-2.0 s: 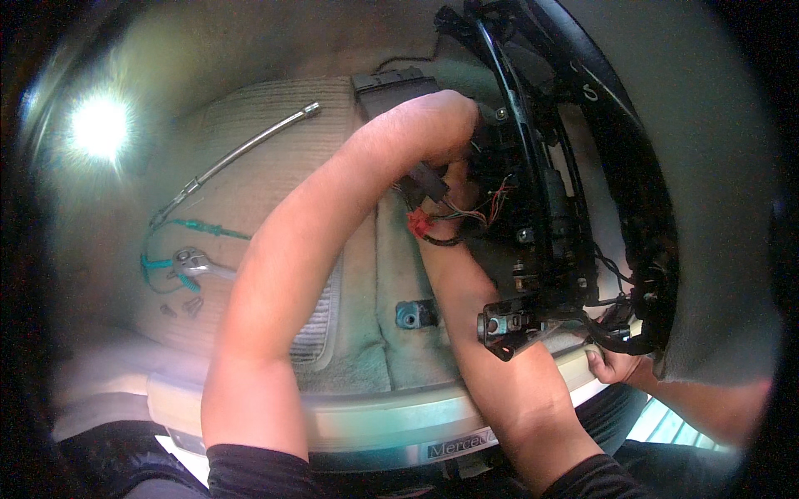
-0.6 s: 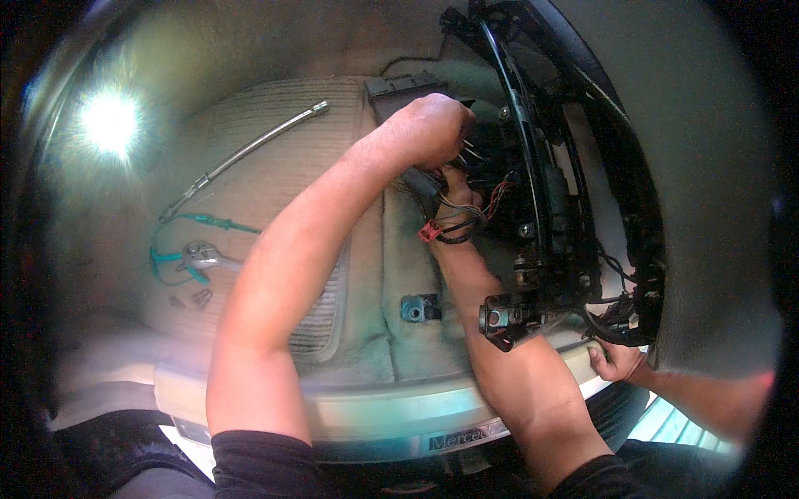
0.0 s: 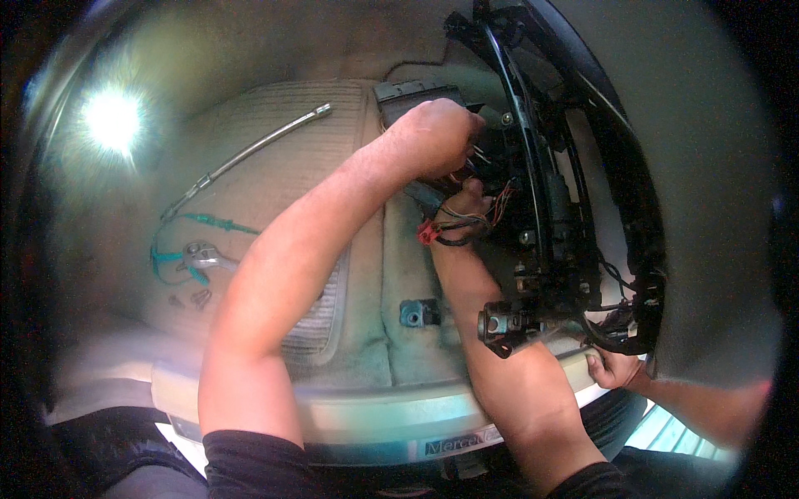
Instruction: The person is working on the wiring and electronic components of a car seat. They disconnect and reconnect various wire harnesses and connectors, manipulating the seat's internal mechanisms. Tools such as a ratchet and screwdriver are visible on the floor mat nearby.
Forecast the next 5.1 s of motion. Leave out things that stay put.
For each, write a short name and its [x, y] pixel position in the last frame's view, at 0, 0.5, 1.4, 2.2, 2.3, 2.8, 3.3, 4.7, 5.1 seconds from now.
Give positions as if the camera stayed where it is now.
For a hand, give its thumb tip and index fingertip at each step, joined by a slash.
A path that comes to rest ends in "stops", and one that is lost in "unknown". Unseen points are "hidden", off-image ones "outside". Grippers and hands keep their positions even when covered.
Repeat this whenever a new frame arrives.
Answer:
black seat control module: [418, 97] [415, 104] [427, 103] [466, 121] [442, 112] [431, 96] [425, 82] hidden hidden
left hand: [464, 146]/[469, 136] [455, 154]/[460, 141] [448, 154]/[455, 143] [452, 128]/[455, 75] [440, 133]/[427, 72] [452, 153]/[453, 118] [449, 135]/[450, 121] unknown
right hand: [449, 170]/[468, 162] [448, 166]/[465, 160] [453, 166]/[465, 163] [452, 174]/[467, 172] [446, 175]/[460, 170] [458, 166]/[468, 155] [466, 150]/[472, 150] [456, 197]/[463, 174] [445, 176]/[455, 147]

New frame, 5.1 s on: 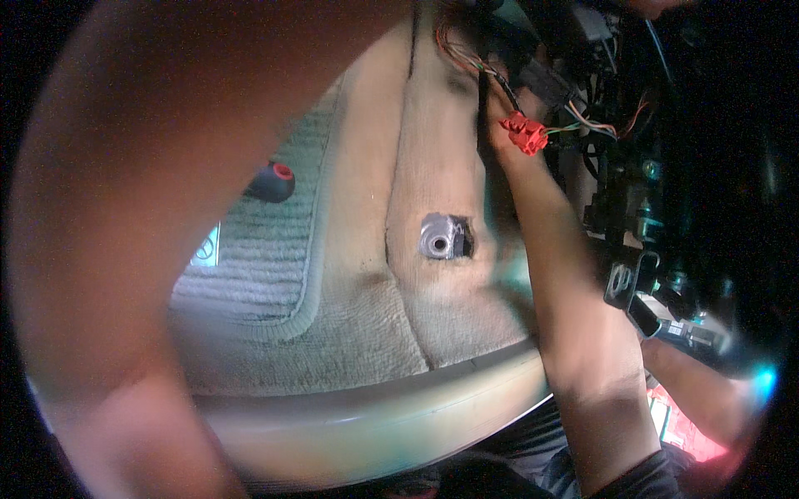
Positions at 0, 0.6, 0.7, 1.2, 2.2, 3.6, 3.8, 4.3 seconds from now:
black seat control module: hidden [493, 1] [521, 6] [509, 8] [512, 19] outside outside outside
red wire harness connector: [526, 132] [526, 132] [538, 153] hidden hidden hidden hidden hidden
black wire harness connector: [547, 85] [547, 85] [524, 113] hidden hidden hidden hidden hidden
left hand: outside outside outside outside [487, 9]/outside [481, 18]/outside [476, 27]/outside [475, 27]/outside
right hand: [482, 59]/[499, 33] [437, 119]/[458, 85] [462, 133]/[466, 127] [483, 72]/[527, 39] [504, 76]/[535, 44] [473, 34]/[514, 38] [464, 41]/[493, 47] [455, 43]/[482, 46]

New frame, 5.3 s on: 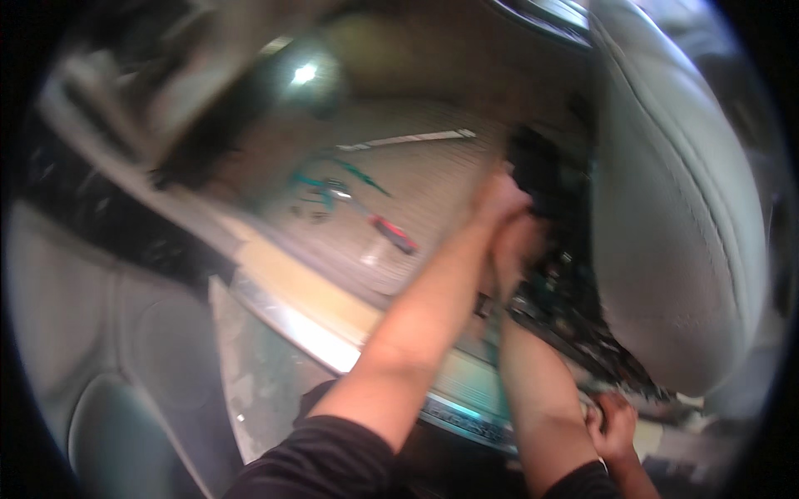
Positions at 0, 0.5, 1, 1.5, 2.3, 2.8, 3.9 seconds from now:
black seat control module: [537, 168] [543, 179] [546, 182] [539, 172] stops
red wire harness connector: hidden hidden hidden [556, 279] [535, 269] [521, 263] [530, 280]
left hand: [524, 196]/[510, 175] [536, 201]/[514, 179] [544, 199]/[526, 186] [544, 193]/[530, 187] [553, 187]/[533, 175] [542, 199]/[524, 185] [515, 134]/[516, 138]
right hand: [590, 409]/[592, 388] [536, 221]/[551, 221] [536, 212]/[554, 211] [521, 225]/[541, 203] [526, 252]/[544, 252] [526, 259]/[525, 248] [531, 270]/[516, 265]

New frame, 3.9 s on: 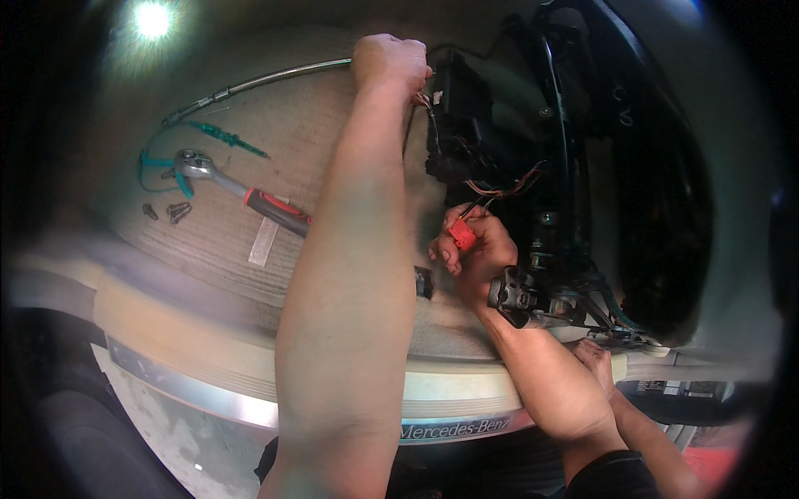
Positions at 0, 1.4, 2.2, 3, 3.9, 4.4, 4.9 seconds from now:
red wire harness connector: [461, 233] [448, 208] [447, 214] [432, 208] [426, 208] [426, 205] [435, 190]
black wire harness connector: [447, 166] hidden hidden [421, 185] [420, 176] [422, 176] [423, 165]
left hand: [418, 48]/[416, 53] [545, 151]/[537, 137] [551, 152]/[556, 155] [392, 31]/[391, 37] [406, 123]/[393, 128] [421, 121]/[404, 122] [438, 162]/[437, 146]
right hand: [467, 224]/[445, 221] [423, 221]/[433, 199] [416, 224]/[436, 201] [423, 216]/[423, 195] [421, 227]/[410, 211] [423, 226]/[405, 222] [476, 246]/[479, 193]

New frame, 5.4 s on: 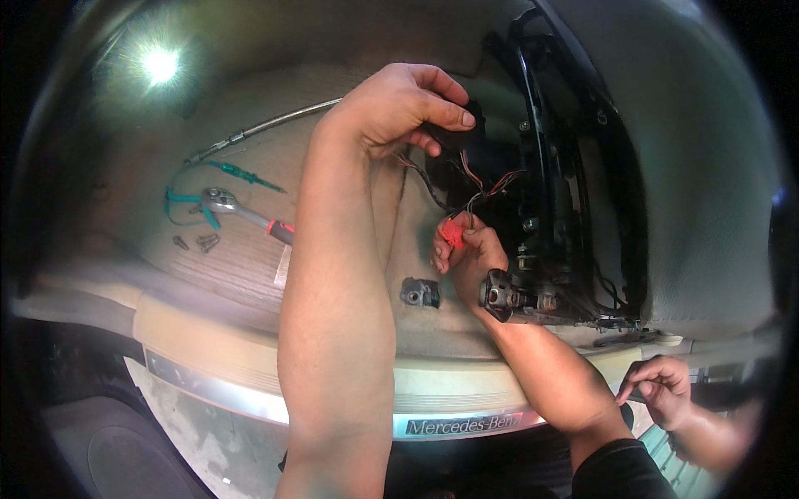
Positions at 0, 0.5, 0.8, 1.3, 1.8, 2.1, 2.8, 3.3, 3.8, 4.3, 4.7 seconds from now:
red wire harness connector: [451, 232] [450, 237] [451, 229] [450, 218] [450, 208] [443, 205] [436, 206] [436, 162] [437, 158] [432, 165] [445, 158]
black wire harness connector: [454, 135] [422, 197] [422, 197] [431, 199] [455, 165] [471, 156] [493, 163] [447, 73] [449, 76] [461, 86] [437, 84]
left hand: [472, 114]/[466, 97] [416, 142]/[394, 138] [470, 114]/[442, 106] [480, 195]/[460, 181] [517, 141]/[501, 126] [493, 137]/[502, 116] [480, 190]/[506, 169] [458, 70]/[466, 70] [463, 75]/[470, 74] [468, 96]/[486, 87] [469, 97]/[473, 103]
right hand: [464, 238]/[446, 229] [464, 242]/[443, 231] [464, 227]/[450, 219] [463, 209]/[458, 197] [458, 210]/[445, 216] [452, 208]/[436, 213] [443, 212]/[430, 216] [418, 232]/[418, 231] [425, 227]/[426, 227] [385, 285]/[382, 259] [395, 279]/[393, 243]

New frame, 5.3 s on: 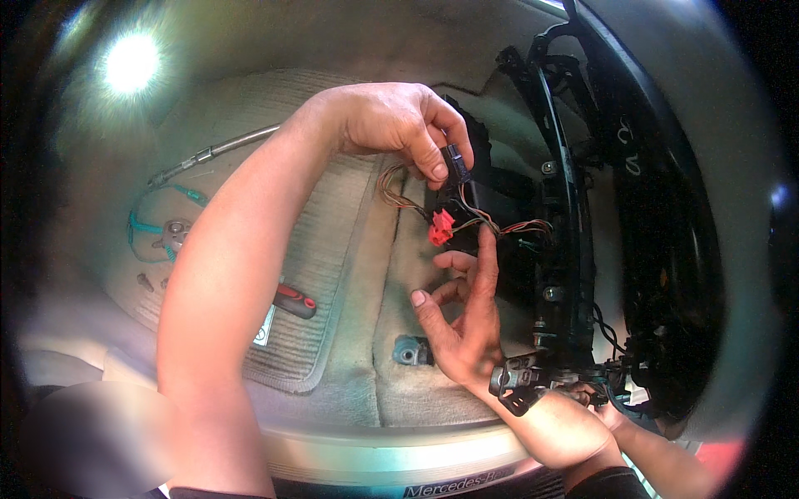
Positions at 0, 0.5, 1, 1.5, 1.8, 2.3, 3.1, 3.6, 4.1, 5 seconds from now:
red wire harness connector: [441, 227] [435, 237] [445, 203] [443, 213] [442, 221] [438, 228] [437, 251] [437, 238] stops
black wire harness connector: [454, 165] [435, 157] [448, 123] [454, 141] [460, 130] [487, 136] [483, 161] [460, 154] [445, 164] [498, 141]
left hand: [444, 180]/[466, 164] [428, 174]/[444, 163] [456, 118]/[438, 130] [449, 154]/[446, 141] [445, 141]/[457, 123] [473, 136]/[482, 116] [486, 164]/[484, 146] [449, 158]/[453, 141] [434, 173]/[439, 152] [483, 196]/[499, 167]
right hand: [422, 301]/[487, 228] [418, 307]/[456, 232] [405, 328]/[411, 273] [422, 303]/[457, 239] [430, 296]/[459, 245] [431, 298]/[452, 259] [464, 282]/[478, 275] [461, 279]/[478, 263] [459, 278]/[478, 237] [448, 278]/[474, 238]

